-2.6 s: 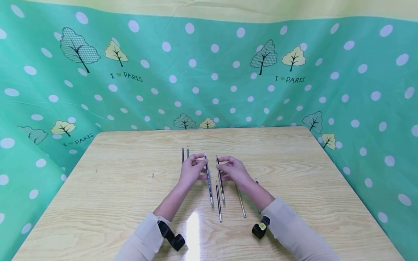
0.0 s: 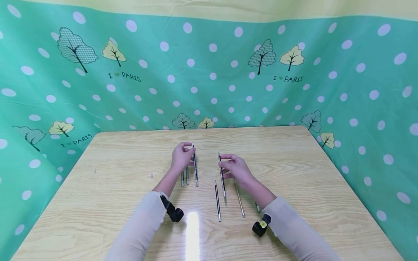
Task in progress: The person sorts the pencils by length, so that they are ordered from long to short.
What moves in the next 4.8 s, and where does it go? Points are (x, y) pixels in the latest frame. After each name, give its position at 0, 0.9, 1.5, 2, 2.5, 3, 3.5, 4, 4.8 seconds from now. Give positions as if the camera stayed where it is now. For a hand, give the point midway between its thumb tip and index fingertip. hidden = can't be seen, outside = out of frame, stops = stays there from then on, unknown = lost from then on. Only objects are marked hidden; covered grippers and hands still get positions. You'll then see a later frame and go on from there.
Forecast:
black patterned pencil: (222, 175) (222, 175) (222, 174) (223, 174) (224, 174) (224, 172) (223, 170) (223, 168) (217, 163)
right hand: (217, 161) (218, 161) (218, 160) (218, 160) (220, 160) (220, 158) (218, 157) (218, 155) (212, 150)

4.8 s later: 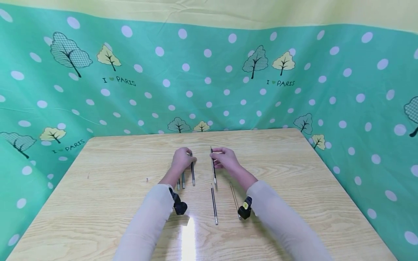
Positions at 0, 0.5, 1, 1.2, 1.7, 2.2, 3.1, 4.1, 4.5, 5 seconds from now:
black patterned pencil: (214, 166) (210, 164) (208, 164) (206, 163) (204, 163) (203, 164) (200, 165) stops
right hand: (208, 153) (204, 152) (203, 151) (201, 152) (199, 151) (198, 152) (195, 154) (194, 157) (195, 156) (198, 154)

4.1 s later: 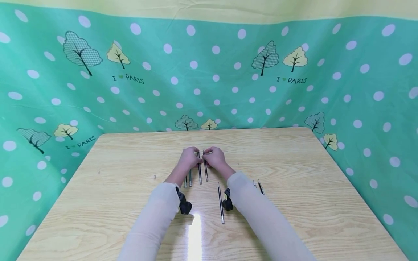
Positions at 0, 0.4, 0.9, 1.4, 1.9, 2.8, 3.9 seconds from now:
left hand: (198, 156) (198, 156) (198, 155) (200, 155) (202, 157) (207, 171) (216, 194)
right hand: (201, 155) (202, 154) (206, 152) (211, 152) (218, 154) (230, 167) (238, 188)

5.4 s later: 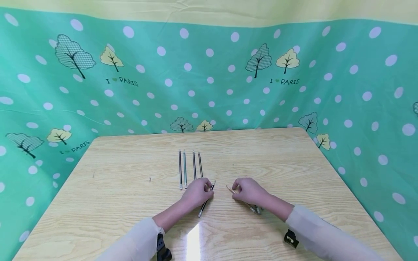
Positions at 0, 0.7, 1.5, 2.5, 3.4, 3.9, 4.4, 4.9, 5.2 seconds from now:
dark blue striped pencil: (207, 199) (206, 198) (205, 192) (209, 188) (211, 186) (212, 186) (212, 185) (211, 182) (208, 178)
yellow pencil: (240, 199) (238, 196) (233, 190) (227, 185) (224, 182) stops
left hand: (210, 192) (208, 190) (206, 181) (207, 175) (208, 175) (209, 174) (209, 172) (207, 168) (205, 165)
right hand: (230, 196) (230, 193) (226, 182) (221, 174) (219, 173) (218, 174) (219, 173) (220, 170) (220, 169)

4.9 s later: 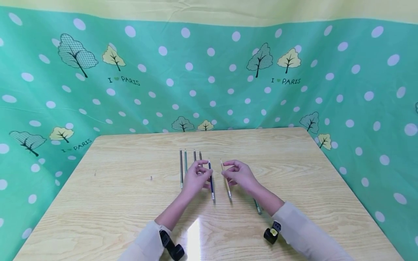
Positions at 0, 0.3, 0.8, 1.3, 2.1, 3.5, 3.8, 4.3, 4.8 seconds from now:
dark blue striped pencil: (212, 181) (209, 177) (208, 170) (210, 165) stops
yellow pencil: (226, 181) (226, 180) (228, 179) (228, 179) (229, 178) (232, 176) (233, 174) (232, 169) (230, 167)
left hand: (208, 167) (206, 164) (204, 157) (206, 153) (208, 153) (207, 157) stops
right hand: (220, 169) (221, 169) (222, 168) (223, 168) (224, 168) (227, 166) (228, 163) (228, 159) (225, 156)

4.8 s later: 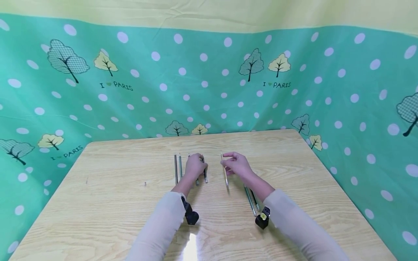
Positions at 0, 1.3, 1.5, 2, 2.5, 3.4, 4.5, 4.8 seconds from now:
yellow pencil: (225, 170) (219, 164) (219, 164) (217, 163) (217, 164) (215, 166) stops
right hand: (220, 159) (214, 155) (213, 154) (213, 154) (212, 154) (210, 156) stops

